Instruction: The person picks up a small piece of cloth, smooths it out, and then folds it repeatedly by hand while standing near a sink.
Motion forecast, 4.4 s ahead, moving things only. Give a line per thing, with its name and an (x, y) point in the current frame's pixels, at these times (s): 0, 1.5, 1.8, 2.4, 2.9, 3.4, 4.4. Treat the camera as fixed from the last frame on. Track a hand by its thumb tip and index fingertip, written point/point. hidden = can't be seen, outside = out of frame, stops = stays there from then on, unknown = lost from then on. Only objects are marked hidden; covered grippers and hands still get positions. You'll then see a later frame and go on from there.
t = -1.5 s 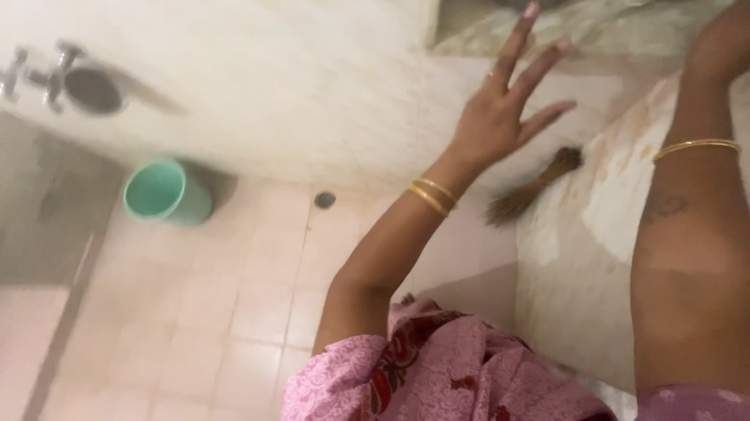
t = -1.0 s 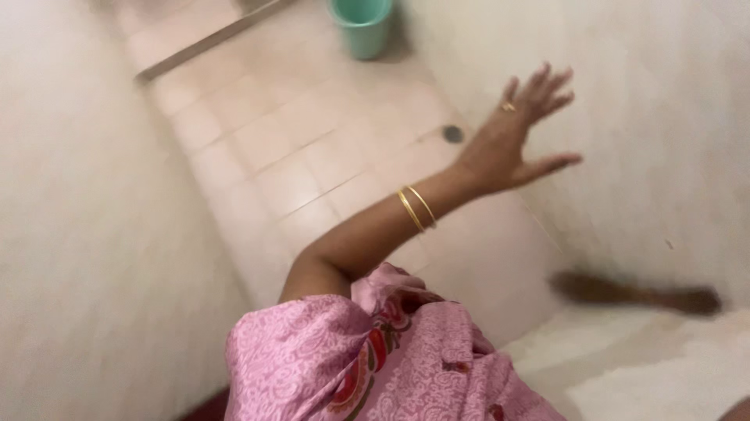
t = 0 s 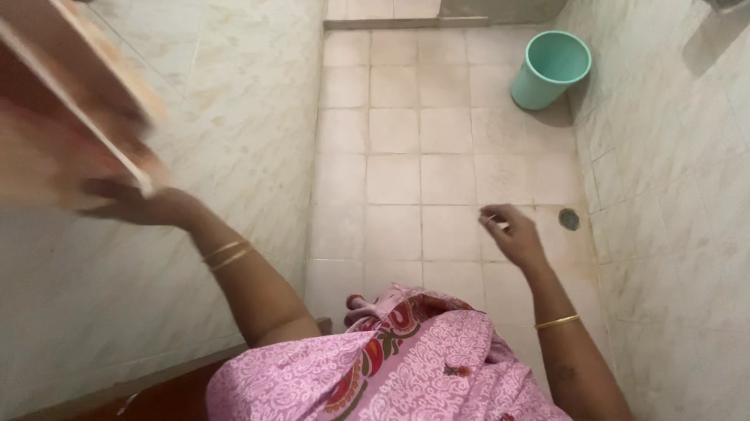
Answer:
orange and cream patterned cloth: (70, 99) (596, 348) (620, 358) outside outside outside outside
left hand: (106, 187)/(80, 211) (630, 370)/(637, 330) outside/(676, 394) outside outside (689, 395)/(708, 392) outside
right hand: (486, 218)/(487, 210) (589, 372)/(625, 349) (630, 404)/(657, 394) outside outside outside outside

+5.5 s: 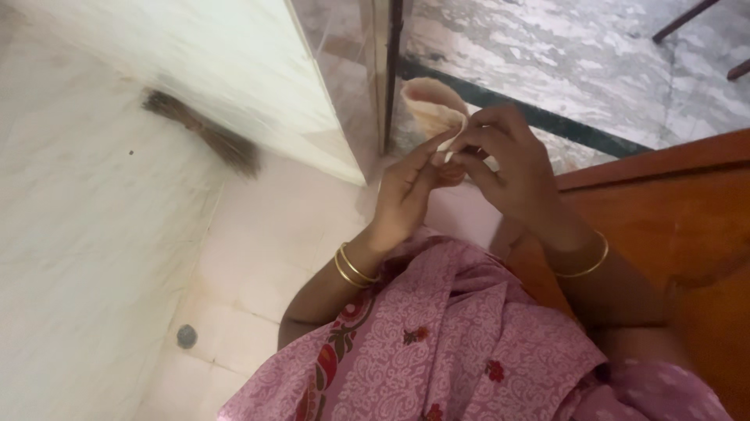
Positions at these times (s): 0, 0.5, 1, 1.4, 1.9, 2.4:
orange and cream patterned cloth: (436, 117) (445, 121) (459, 128) (459, 155) (572, 85) (605, 28)
left hand: (432, 163)/(451, 130) (450, 165)/(458, 127) (442, 160)/(459, 145) (419, 120)/(431, 112) (520, 86)/(532, 74) outside
right hand: (458, 158)/(459, 143) (461, 153)/(463, 140) (460, 164)/(467, 151) (523, 159)/(524, 151) (555, 86)/(561, 53) outside

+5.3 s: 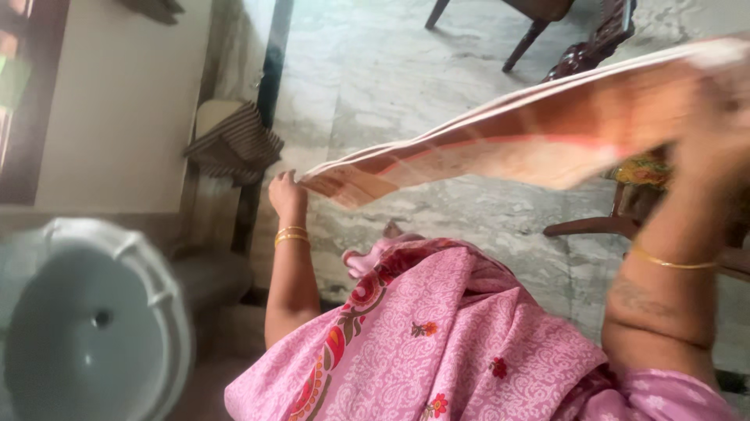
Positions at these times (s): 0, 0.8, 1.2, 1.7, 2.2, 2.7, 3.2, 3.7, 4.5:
orange and cream patterned cloth: (516, 134) (531, 83) (537, 10) outside outside outside outside (445, 3) (319, 224)
small scalloped cup of turmeric: hidden hidden hidden hidden hidden outside outside outside (297, 166)
left hand: (304, 174)/(295, 165) (524, 53)/(525, 39) outside outside outside outside outside (428, 27)/(430, 29) (316, 163)/(286, 183)
right hand: (636, 77)/(638, 69) (541, 58)/(558, 33) outside outside outside outside outside outside (316, 171)/(273, 166)

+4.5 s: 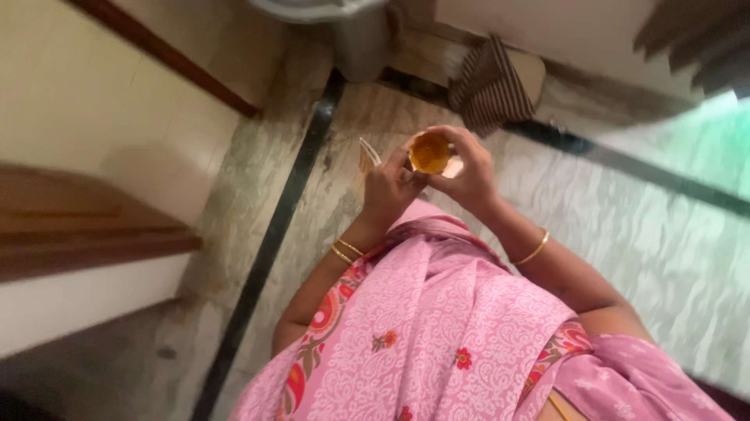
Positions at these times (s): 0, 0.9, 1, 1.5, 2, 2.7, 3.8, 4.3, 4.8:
orange and cream patterned cloth: (369, 164) (417, 79) (408, 81) (311, 126) (207, 144) (120, 115) (121, 47) (122, 58) (37, 4)
small scalloped cup of turmeric: (430, 153) (388, 65) (380, 64) (283, 101) (185, 143) (87, 112) (102, 54) (95, 54) outside
left hand: (431, 173)/(417, 139) (406, 78)/(378, 61) (398, 76)/(371, 60) (308, 107)/(280, 98) (203, 150)/(173, 140) (108, 119)/(79, 111) (115, 53)/(99, 55) (109, 54)/(92, 52) outside
right hand: (422, 171)/(433, 129) (449, 0)/outside (434, 5)/(383, 4) (287, 48)/(260, 58) (145, 138)/(141, 104) (38, 89)/(34, 76) (89, 32)/(62, 7) (82, 5)/(84, 11) outside

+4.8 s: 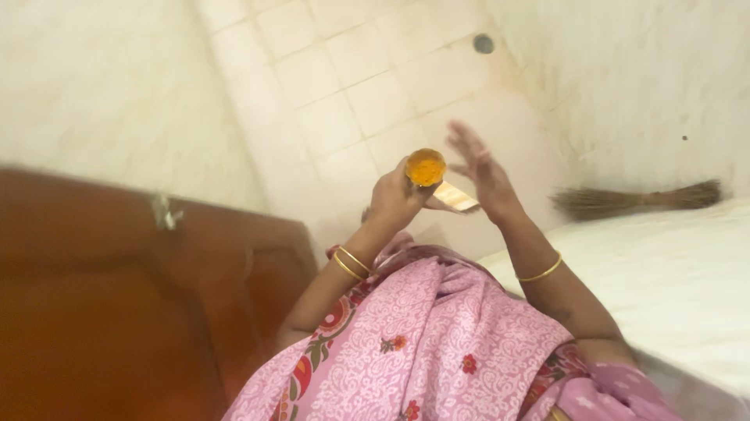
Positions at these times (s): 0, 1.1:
orange and cream patterned cloth: (452, 199) outside
small scalloped cup of turmeric: (425, 168) outside
left hand: (440, 180)/(426, 154) outside
right hand: (480, 162)/(451, 129) outside

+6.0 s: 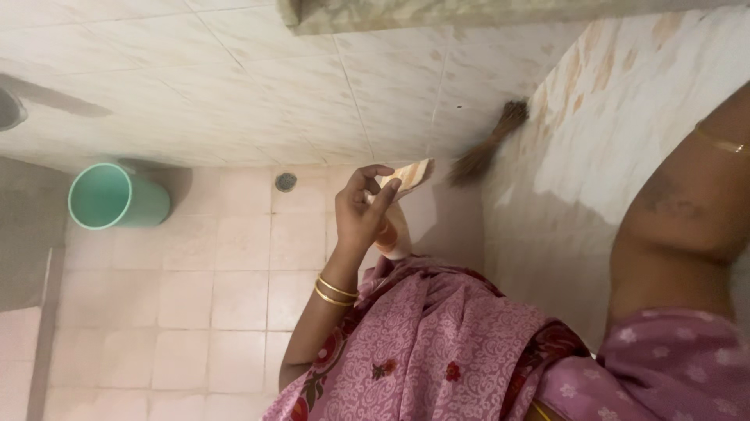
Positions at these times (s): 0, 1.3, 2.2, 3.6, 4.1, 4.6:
orange and cream patterned cloth: (398, 193) (403, 247) outside outside outside outside
left hand: (396, 184)/(388, 172) (414, 267)/(416, 251) outside outside outside outside

